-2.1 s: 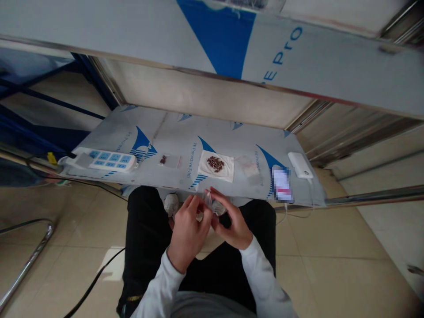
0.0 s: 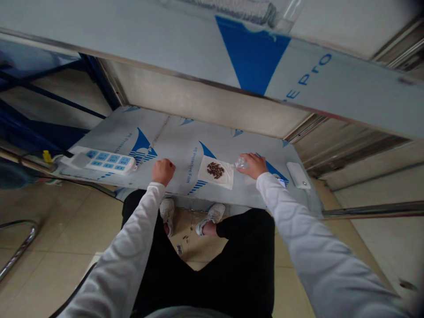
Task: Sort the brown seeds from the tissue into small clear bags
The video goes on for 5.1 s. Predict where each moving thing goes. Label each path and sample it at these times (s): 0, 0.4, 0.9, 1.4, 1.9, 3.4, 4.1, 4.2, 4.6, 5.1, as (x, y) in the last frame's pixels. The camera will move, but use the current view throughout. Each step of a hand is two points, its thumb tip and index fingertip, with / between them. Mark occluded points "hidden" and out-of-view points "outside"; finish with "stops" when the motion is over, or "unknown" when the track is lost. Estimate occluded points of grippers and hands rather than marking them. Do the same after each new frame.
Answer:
small clear plastic bag: (241, 163) (250, 178) stops
small clear zip bag: (190, 181) (199, 190) (232, 211) (206, 202) (209, 204) (218, 167) (229, 159) hidden hidden hidden
left hand: (172, 166)/(171, 167) (198, 184)/(196, 186) (233, 212)/(232, 211) (205, 207)/(201, 207) (201, 211)/(200, 213) (173, 199)/(175, 202) (175, 203)/(175, 206) (174, 203)/(175, 206) (188, 208)/(187, 212) (198, 211)/(195, 214)
right hand: (239, 168)/(240, 158) (249, 175)/(263, 165) (235, 207)/(228, 211) (233, 210)/(229, 210) (219, 212)/(216, 213) (223, 173)/(220, 164) (233, 164)/(233, 152) (241, 157)/(248, 145) (245, 177)/(248, 171) (244, 183)/(251, 174)

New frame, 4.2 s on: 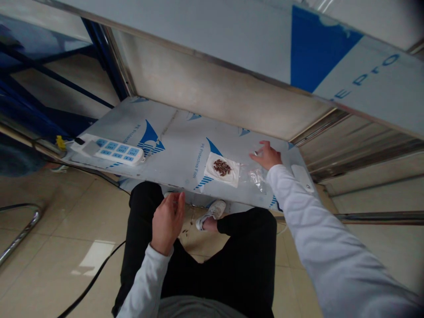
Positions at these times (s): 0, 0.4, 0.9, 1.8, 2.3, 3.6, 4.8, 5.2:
small clear plastic bag: (256, 180) (256, 180) (256, 180) (256, 180) (256, 180) (256, 180) (284, 192) (280, 207)
left hand: (185, 197)/(184, 200) (197, 203)/(195, 206) (207, 207)/(202, 209) (209, 214)/(206, 214) (209, 216)/(206, 217) unknown
right hand: (249, 157)/(257, 145) (251, 176)/(254, 170) (249, 182)/(257, 174) (251, 181)/(254, 172) (255, 176)/(258, 166) (242, 242)/(237, 254) (293, 188)/(282, 183) (271, 208)/(259, 203)

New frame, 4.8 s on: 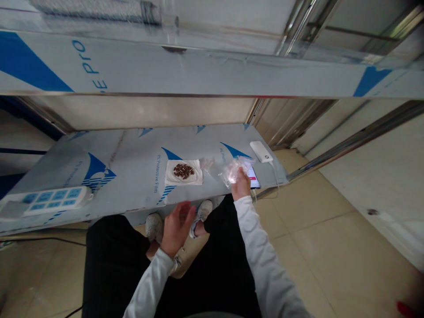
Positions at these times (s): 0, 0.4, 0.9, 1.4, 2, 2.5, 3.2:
small clear plastic bag: (233, 172) (211, 192) (121, 181) (119, 183) (125, 179) stops
flat clear bag with red zip line: (207, 164) (207, 164) (207, 164) (215, 166) hidden hidden (132, 220)
left hand: (195, 208)/(192, 205) (214, 200)/(213, 192) (124, 182)/(123, 184) (132, 191)/(103, 188) (133, 186)/(138, 187) (108, 171)/(103, 170) (151, 220)/(155, 209)
right hand: (241, 166)/(234, 164) (215, 194)/(208, 193) (202, 172)/(205, 166) (219, 166)/(218, 167) (139, 208)/(132, 186) (173, 255)/(170, 238) (146, 209)/(145, 210)

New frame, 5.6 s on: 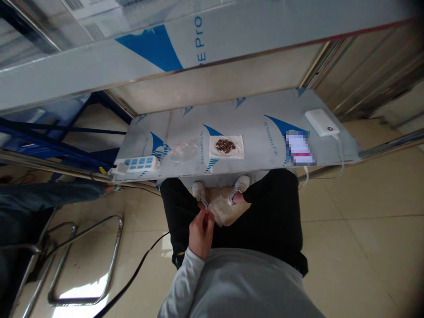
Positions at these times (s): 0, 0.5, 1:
flat clear bag with red zip line: (205, 206) (206, 203) (226, 185)
left hand: (210, 214)/(211, 219) (210, 214)/(211, 219) (221, 193)/(221, 197)

